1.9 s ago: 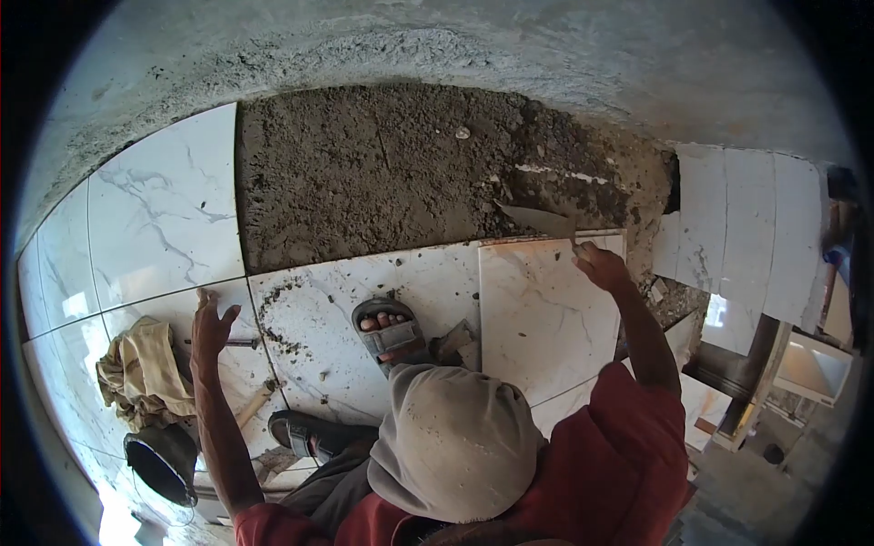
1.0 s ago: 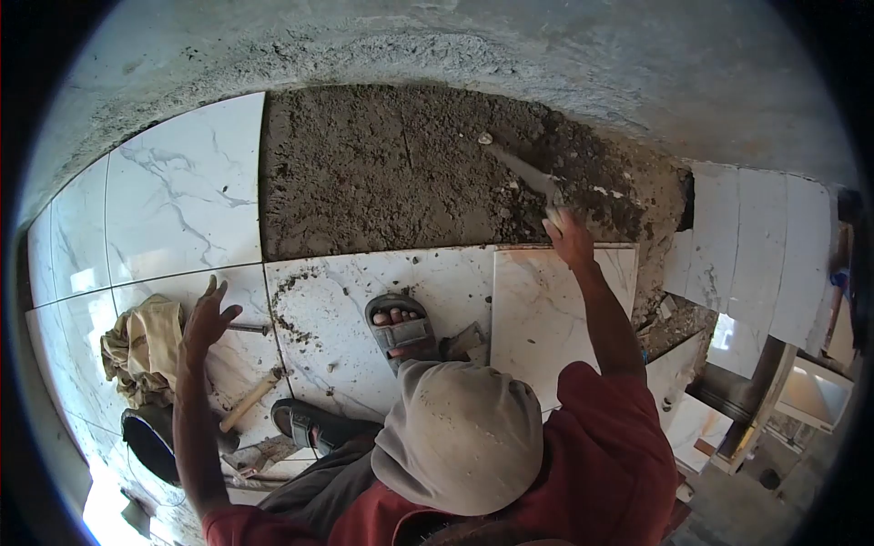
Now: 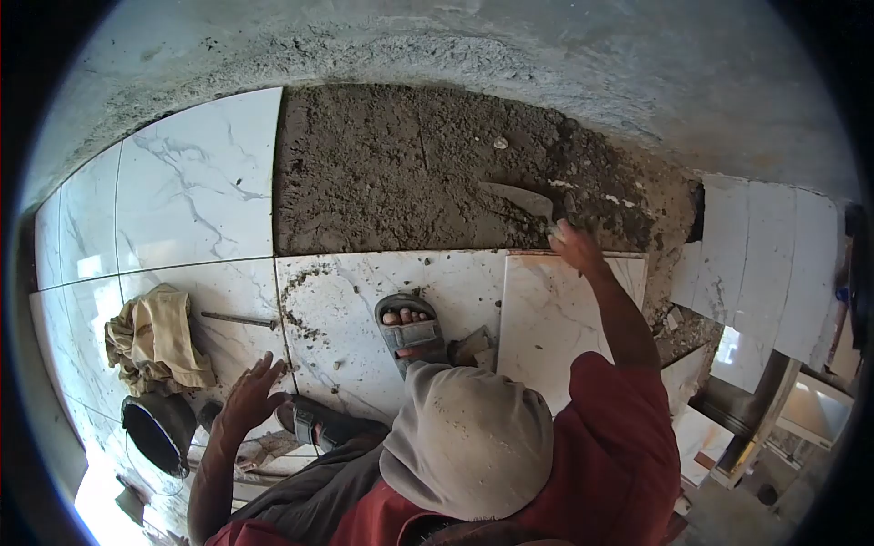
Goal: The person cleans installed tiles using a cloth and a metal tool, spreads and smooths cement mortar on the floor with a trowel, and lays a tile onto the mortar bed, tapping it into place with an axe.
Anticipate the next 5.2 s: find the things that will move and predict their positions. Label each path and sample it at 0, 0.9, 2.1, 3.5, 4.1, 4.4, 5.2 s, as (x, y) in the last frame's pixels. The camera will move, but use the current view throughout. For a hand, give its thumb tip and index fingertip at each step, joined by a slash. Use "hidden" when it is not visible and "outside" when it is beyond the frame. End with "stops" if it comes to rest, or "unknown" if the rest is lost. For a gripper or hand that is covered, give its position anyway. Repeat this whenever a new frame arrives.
wooden-handled trowel: (530, 203) (550, 166) (518, 223) (501, 231) (461, 206) (403, 212) (494, 177)
left hand: (287, 401)/(279, 364) (285, 402)/(276, 364) (279, 396)/(269, 358) (280, 385)/(272, 348) (287, 383)/(282, 347) (291, 393)/(286, 357) (301, 460)/(293, 441)
right hand: (552, 239)/(562, 222) (554, 211)/(566, 203) (507, 245)/(494, 250) (495, 250)/(479, 259) (476, 253)/(486, 244) (431, 260)/(440, 243) (501, 218)/(511, 216)

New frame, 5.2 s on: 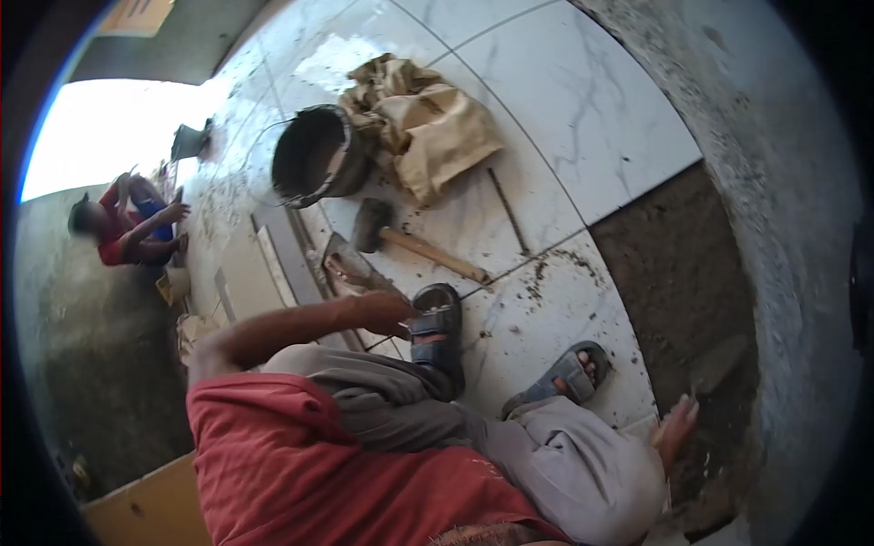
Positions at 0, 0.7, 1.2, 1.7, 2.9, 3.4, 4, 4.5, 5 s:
wooden-handled trowel: (710, 373) (538, 255) stops
white marble-pattern tile: (612, 486) (612, 486) (612, 486) (612, 486) (617, 487) (645, 474) (641, 402) (682, 316) (689, 291)
left hand: (406, 339)/(417, 320) (438, 293)/(444, 276) (587, 336)/(599, 331) (624, 440)/(624, 428) (618, 439)/(614, 429) (669, 422)/(663, 420) (667, 327)/(661, 328) (660, 201)/(651, 203) (666, 188)/(661, 187)
right hand: (685, 396)/(684, 399) (553, 277)/(556, 274) (526, 503)/(533, 509) (547, 480)/(548, 479) (554, 489)/(548, 482) (588, 488)/(590, 476) (627, 498)/(615, 490) (684, 430)/(678, 425) (694, 406)/(689, 404)

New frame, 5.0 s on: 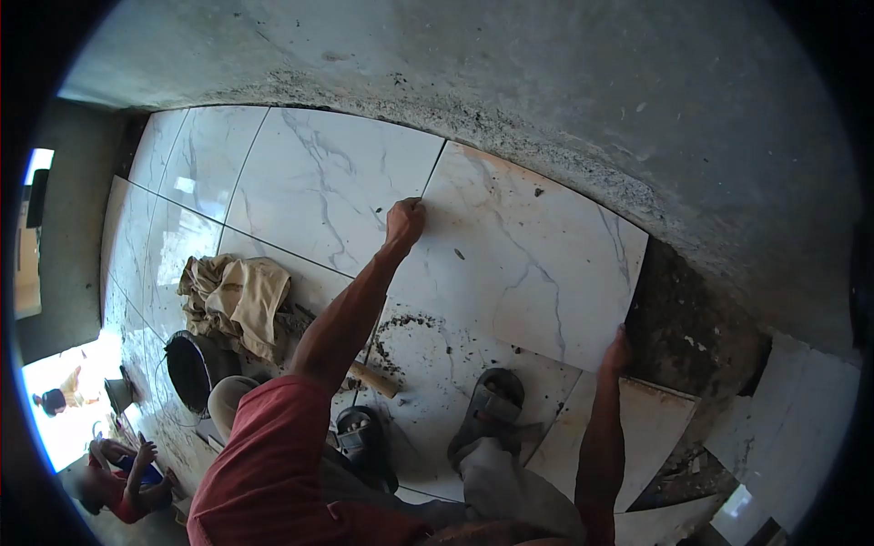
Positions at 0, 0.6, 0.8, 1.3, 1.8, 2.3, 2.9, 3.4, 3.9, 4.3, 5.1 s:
white marble-pattern tile: (526, 253) (521, 262) (523, 262) (522, 261) (526, 265) (534, 265) (529, 266) (525, 264) (507, 251) (500, 256) (507, 256)
white marble-pattern tile: (628, 437) (628, 437) (628, 437) (628, 437) (628, 437) (611, 445) (617, 454) (618, 438) stops
small wooden-handled axe: (531, 437) (531, 437) (531, 437) (531, 437) (531, 437) (531, 437) (531, 437) (531, 437) (531, 437) (531, 437) (578, 385)
left hand: (420, 205)/(422, 203) (415, 212)/(414, 217) (408, 228)/(407, 222) (393, 298)/(409, 258) (394, 298)/(410, 259) (395, 297)/(409, 262) (394, 297)/(408, 261) (393, 300)/(408, 260) (392, 299)/(402, 259) (389, 298)/(400, 261) (397, 302)/(401, 263)
right hand: (621, 328)/(618, 328) (621, 320)/(618, 327) (619, 318)/(621, 320) (614, 323)/(617, 320) (590, 369)/(608, 356) (586, 372)/(605, 364) (610, 382)/(612, 370) (588, 367)/(604, 358) (590, 367)/(604, 358) (568, 425)/(580, 422) (540, 481)/(552, 478)

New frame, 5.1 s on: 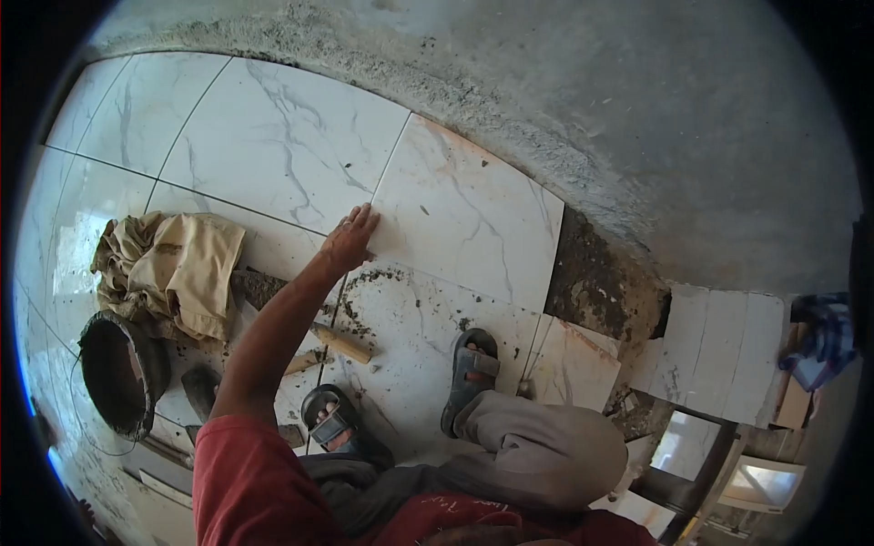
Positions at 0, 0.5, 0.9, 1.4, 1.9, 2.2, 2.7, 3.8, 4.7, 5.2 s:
white marble-pattern tile: (467, 212) (467, 212) (465, 209) (465, 242) (454, 244) stops
small wooden-handled axe: (551, 312) (563, 280) (563, 276) (555, 307) (503, 206) (474, 300) (457, 254) (453, 157) (453, 140) (450, 141)
left hand: (367, 256)/(376, 214) (360, 237)/(367, 220) (369, 231)/(361, 217) (359, 261)/(349, 257) (341, 310)/(357, 247) (339, 296)/(357, 246) (336, 290)/(358, 244) unknown
right hand: (522, 423)/(530, 418) (540, 300)/(549, 297) (538, 300)/(547, 296) (536, 334)/(545, 325) (517, 232)/(526, 217) (477, 232)/(478, 223) (479, 200)/(477, 196) (487, 180)/(484, 167) (481, 166)/(480, 156) (482, 170)/(480, 160)

